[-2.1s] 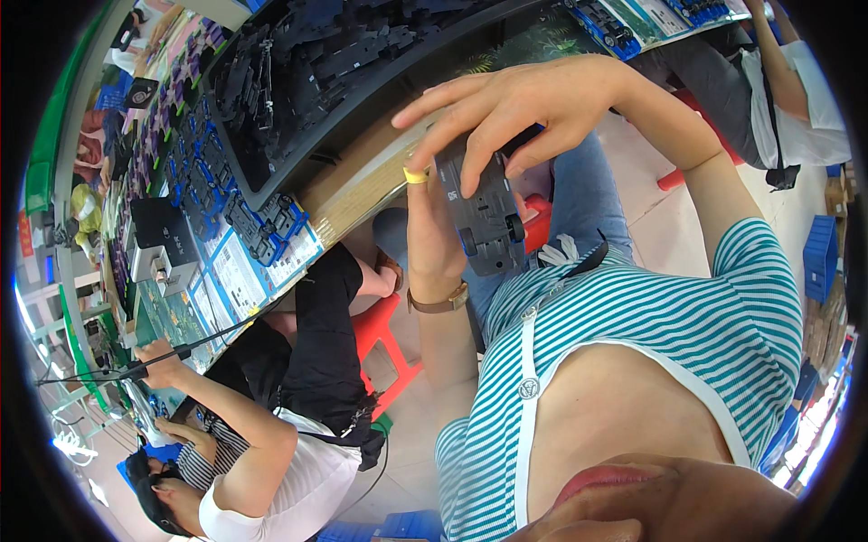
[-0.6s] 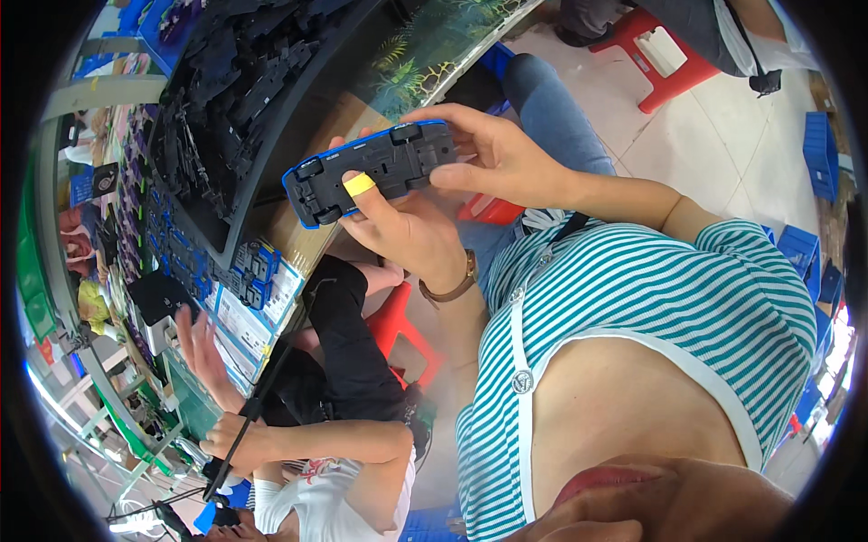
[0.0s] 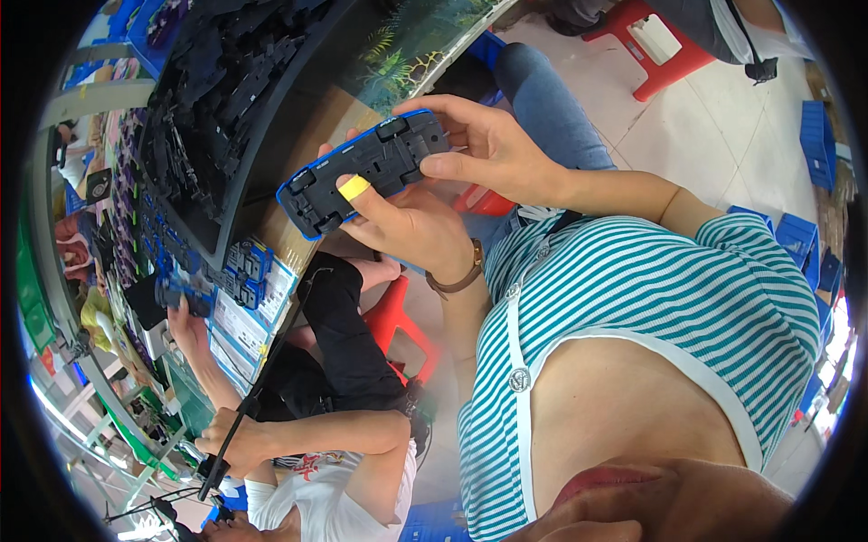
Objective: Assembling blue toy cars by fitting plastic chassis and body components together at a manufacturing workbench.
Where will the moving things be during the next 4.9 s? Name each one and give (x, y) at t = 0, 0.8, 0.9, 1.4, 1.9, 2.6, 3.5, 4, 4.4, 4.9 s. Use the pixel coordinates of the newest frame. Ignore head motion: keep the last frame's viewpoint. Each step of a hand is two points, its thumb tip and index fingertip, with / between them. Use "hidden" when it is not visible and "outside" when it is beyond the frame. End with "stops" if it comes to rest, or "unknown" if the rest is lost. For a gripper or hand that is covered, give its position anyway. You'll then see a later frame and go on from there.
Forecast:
blue toy car: (364, 172) (354, 182) (353, 183) (349, 181) (353, 186) (358, 183) (357, 176) (360, 180) (374, 193) (369, 169)
left hand: (342, 182)/(326, 153) (336, 191)/(307, 172) (333, 193)/(306, 175) (330, 194)/(306, 172) (331, 201)/(309, 175) (342, 190)/(327, 160) (344, 187)/(335, 166) (346, 189)/(329, 178) (370, 206)/(342, 189) (372, 183)/(348, 150)
right hand: (428, 171)/(397, 110) (435, 143)/(433, 136) (438, 144)/(434, 135) (440, 154)/(441, 145) (448, 167)/(431, 147) (422, 169)/(391, 125) (411, 151)/(389, 129) (406, 165)/(385, 131) (422, 172)/(392, 132) (427, 161)/(399, 106)

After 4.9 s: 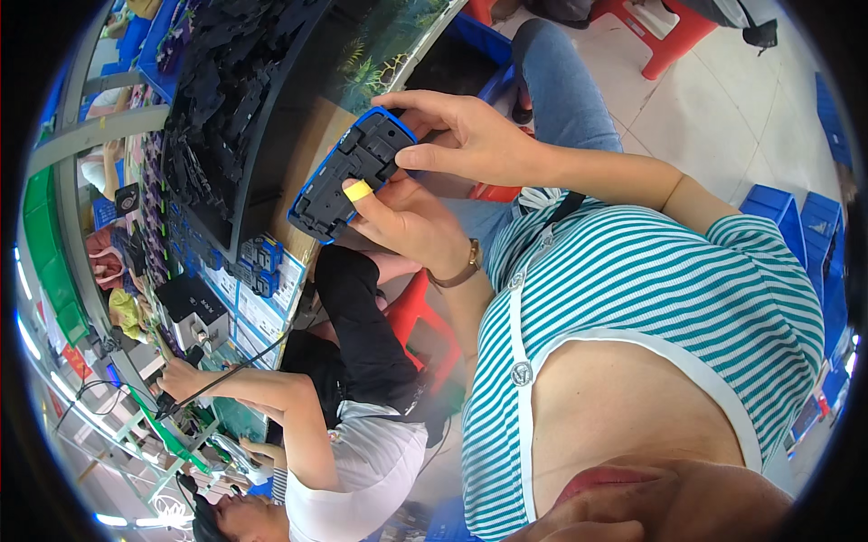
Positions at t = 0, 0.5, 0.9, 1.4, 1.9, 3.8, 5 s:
blue toy car: (351, 173) (334, 187) (346, 187) (339, 207) (257, 326) hidden hidden
blue toy car: hidden hidden hidden hidden hidden (374, 160) (309, 171)
left hand: (352, 187)/(333, 156) (337, 200)/(313, 169) (321, 214)/(324, 180) (298, 239)/(290, 219) (245, 337)/(249, 326) (260, 246)/(262, 207) (290, 232)/(285, 170)
right hand: (405, 160)/(377, 109) (381, 162)/(353, 118) (388, 162)/(368, 135) (373, 196)/(354, 164) (358, 241)/(325, 207) (307, 10)/outside (331, 198)/(273, 142)

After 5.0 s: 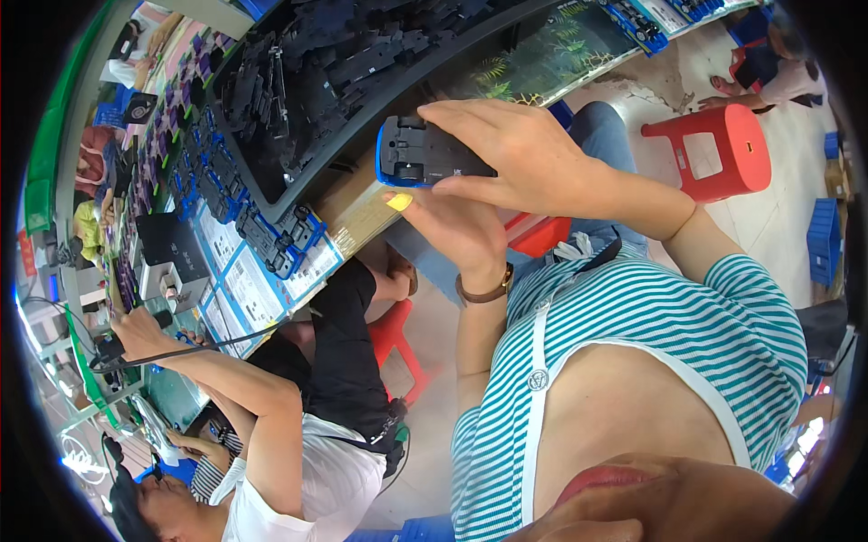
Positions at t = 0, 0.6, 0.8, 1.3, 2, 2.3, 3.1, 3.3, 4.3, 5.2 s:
blue toy car: (441, 154) (422, 150) (421, 149) (423, 160) (426, 164) (433, 171) (406, 186) (403, 190) (434, 193) (468, 177)
black plastic chassis plate: (437, 150) (416, 150) (416, 147) (424, 162) (426, 168) (434, 177) (405, 193) (403, 196) (435, 198) (467, 182)
left hand: (387, 202)/(399, 142) (424, 160)/(422, 129) (416, 158)/(421, 122) (388, 161)/(398, 129) (389, 176)/(384, 139) (398, 183)/(382, 142) (357, 199)/(370, 153) (352, 206)/(367, 160) (405, 202)/(413, 161) (408, 182)/(405, 165)
right hand: (452, 188)/(430, 109) (458, 183)/(423, 117) (462, 180)/(433, 110) (482, 172)/(466, 100) (494, 175)/(475, 130) (503, 125)/(481, 105) (562, 156)/(562, 162) (541, 196)/(533, 183) (491, 188)/(473, 161) (498, 187)/(489, 155)

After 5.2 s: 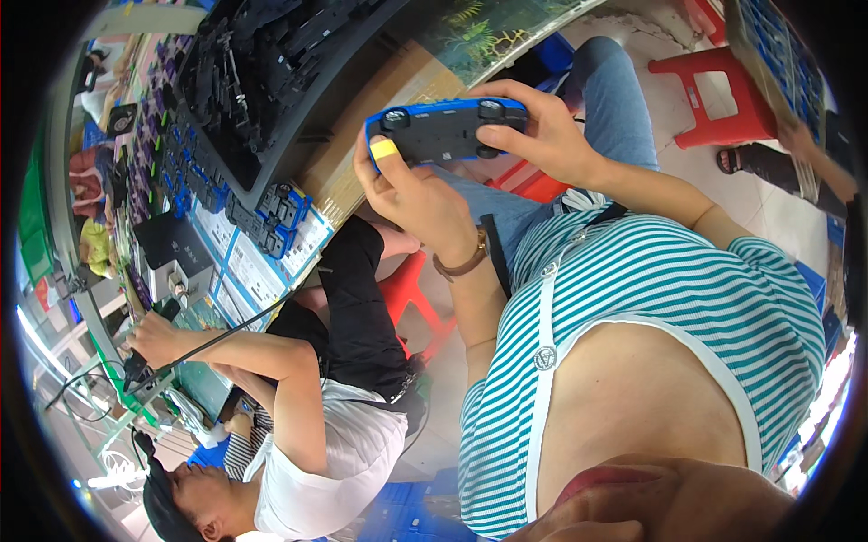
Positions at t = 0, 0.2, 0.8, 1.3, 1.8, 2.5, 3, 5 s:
blue toy car: (446, 130) (434, 128) (355, 204) (190, 237) hidden hidden hidden hidden
black plastic chassis plate: (446, 135) (434, 132) (356, 208) hidden hidden hidden hidden hidden
blue toy car: hidden hidden hidden hidden outside (487, 86) (418, 133) (408, 134)
left hand: (378, 146)/(375, 127) (399, 143)/(383, 122) (321, 228)/(314, 219) (198, 241)/(202, 241) (174, 240)/(182, 245) (427, 129)/(449, 66) (353, 181)/(356, 124) (333, 181)/(344, 130)
right hand: (482, 138)/(469, 102) (470, 133)/(459, 98) (470, 161)/(436, 112) (555, 72)/(535, 61) outside (549, 118)/(535, 29) outside outside

